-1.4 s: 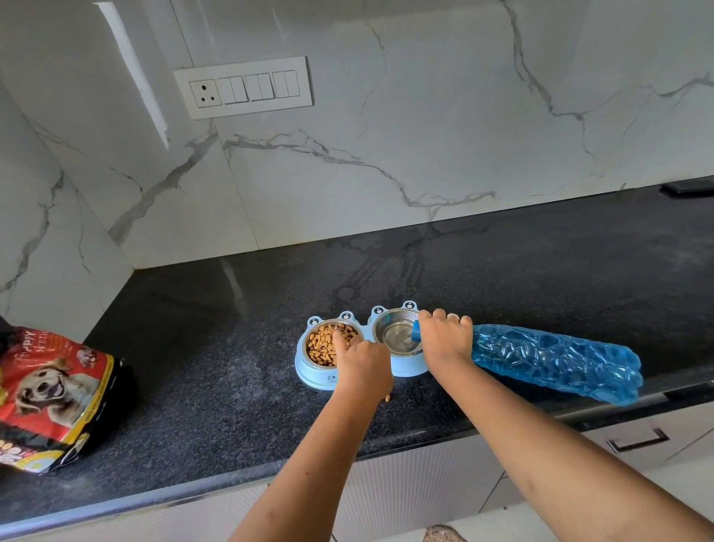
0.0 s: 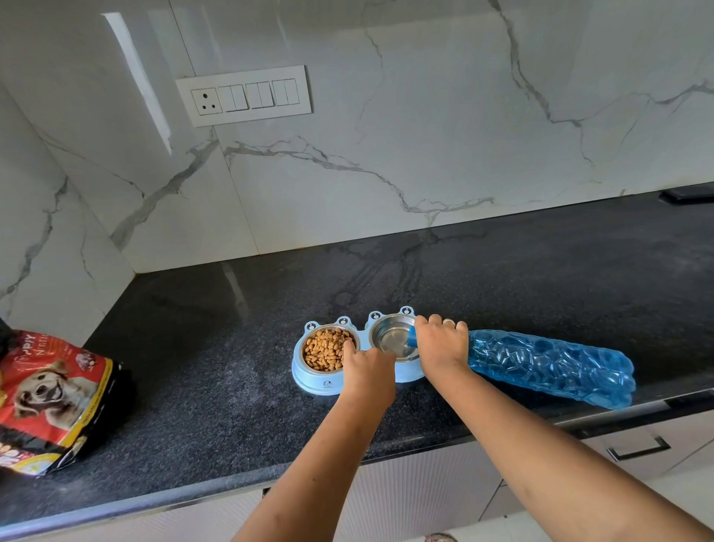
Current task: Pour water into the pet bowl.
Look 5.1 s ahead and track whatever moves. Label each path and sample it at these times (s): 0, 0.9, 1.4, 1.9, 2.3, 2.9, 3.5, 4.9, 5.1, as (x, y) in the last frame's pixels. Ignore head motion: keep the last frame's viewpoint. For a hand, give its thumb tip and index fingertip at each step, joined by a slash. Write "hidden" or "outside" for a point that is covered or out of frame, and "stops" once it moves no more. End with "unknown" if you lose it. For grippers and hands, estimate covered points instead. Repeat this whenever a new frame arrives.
blue plastic water bottle: (531, 362) (532, 363) (532, 363) (531, 363) (532, 363) (527, 370) (449, 249) (409, 195) (408, 193)
left hand: (380, 375)/(385, 361) (383, 373)/(385, 359) (382, 371)/(384, 358) (383, 371)/(383, 360) (385, 371)/(383, 357) (385, 371)/(384, 358) (399, 249)/(396, 238) (400, 257)/(396, 244) (356, 299)/(337, 288)
right hand: (427, 341)/(424, 321) (427, 341)/(425, 322) (426, 343)/(425, 321) (428, 343)/(425, 320) (427, 342)/(426, 320) (433, 341)/(426, 319) (420, 201)/(436, 179) (410, 211)/(420, 203) (395, 262)/(394, 256)

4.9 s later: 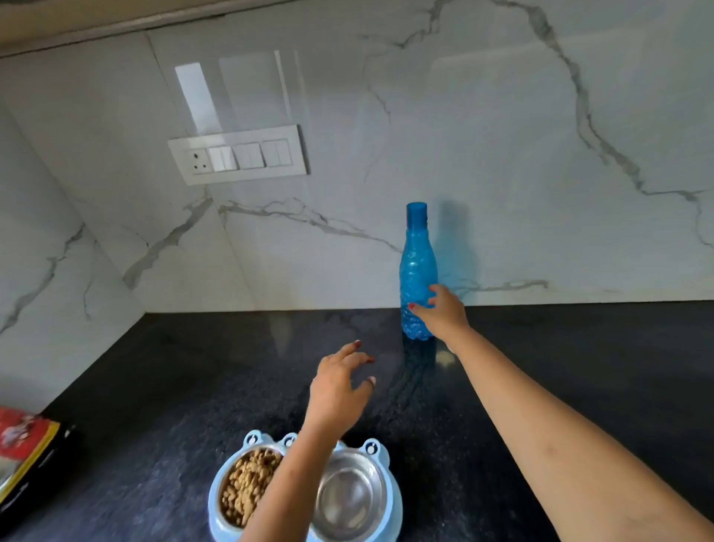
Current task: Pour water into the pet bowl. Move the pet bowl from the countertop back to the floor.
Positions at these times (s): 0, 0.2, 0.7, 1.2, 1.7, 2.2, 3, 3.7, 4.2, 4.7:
light blue double pet bowl: (303, 495) (303, 495) (303, 494) (305, 491) (272, 532) outside outside outside outside outside
left hand: (372, 374)/(374, 352) (301, 425)/(289, 399) outside/(231, 443) outside/(221, 447) outside/(164, 498) outside unknown
right hand: (408, 304)/(429, 289) (366, 379)/(376, 363) outside/(372, 439) outside/(374, 459) outside/(346, 489) outside outside outside outside outside

